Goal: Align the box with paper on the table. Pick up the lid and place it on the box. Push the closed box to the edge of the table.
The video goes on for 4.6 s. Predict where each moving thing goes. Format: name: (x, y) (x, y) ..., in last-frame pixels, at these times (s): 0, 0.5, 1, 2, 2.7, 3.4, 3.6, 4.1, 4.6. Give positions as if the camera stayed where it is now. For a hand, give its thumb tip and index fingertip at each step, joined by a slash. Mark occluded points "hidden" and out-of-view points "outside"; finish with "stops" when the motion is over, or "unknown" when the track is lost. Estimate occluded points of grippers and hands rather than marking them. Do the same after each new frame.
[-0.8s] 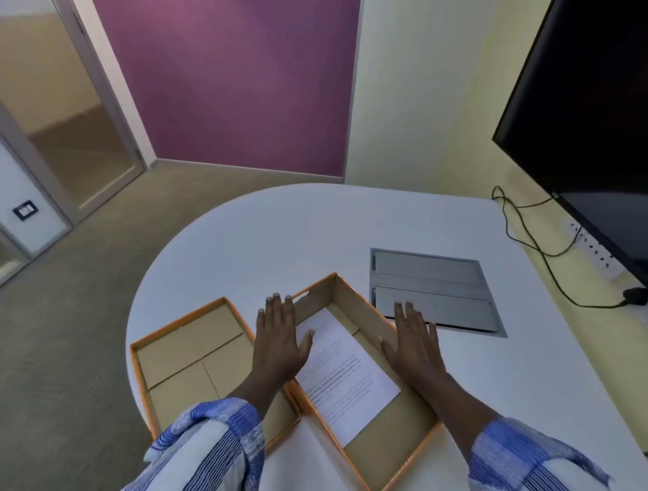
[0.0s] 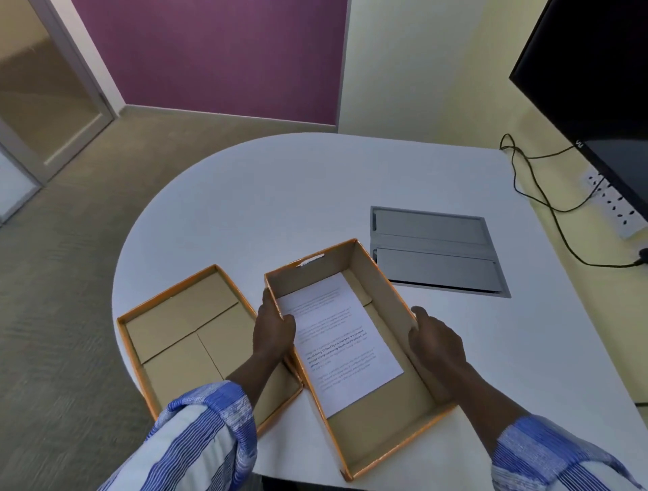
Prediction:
orange cardboard box: (356, 354) (356, 352) (343, 351) stops
glossy orange box lid: (206, 354) (206, 354) (206, 354) (182, 349) (229, 282) (348, 326) (351, 332) (349, 334) (349, 329)
left hand: (288, 312)/(274, 288) (302, 284)/(294, 266) (286, 274)/(276, 264) (131, 370)/(134, 377) (171, 254)/(202, 259) (295, 291)/(284, 293) (308, 300)/(296, 296) (305, 317)/(281, 310) (298, 364)/(281, 378)
right hand: (419, 328)/(416, 310) (420, 358)/(419, 353) (376, 346)/(410, 319) (214, 355)/(237, 326) (216, 268)/(230, 263) (417, 325)/(410, 317) (413, 337)/(408, 330) (401, 344)/(408, 344) (387, 388)/(399, 379)

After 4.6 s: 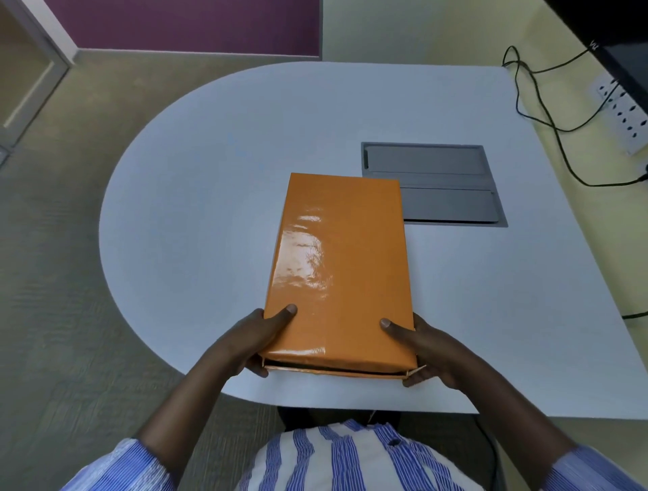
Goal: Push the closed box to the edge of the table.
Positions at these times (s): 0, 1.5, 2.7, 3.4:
orange cardboard box: (341, 292) (335, 268) (483, 258) (591, 282)
glossy orange box lid: (342, 268) (336, 251) (493, 243) (613, 270)
left hand: (293, 305)/(278, 320) (291, 300)/(284, 311) (435, 291)/(409, 281) (593, 334)/(525, 308)
right hand: (382, 320)/(395, 312) (371, 306)/(386, 302) (558, 310)/(541, 303) (587, 315)/(612, 285)

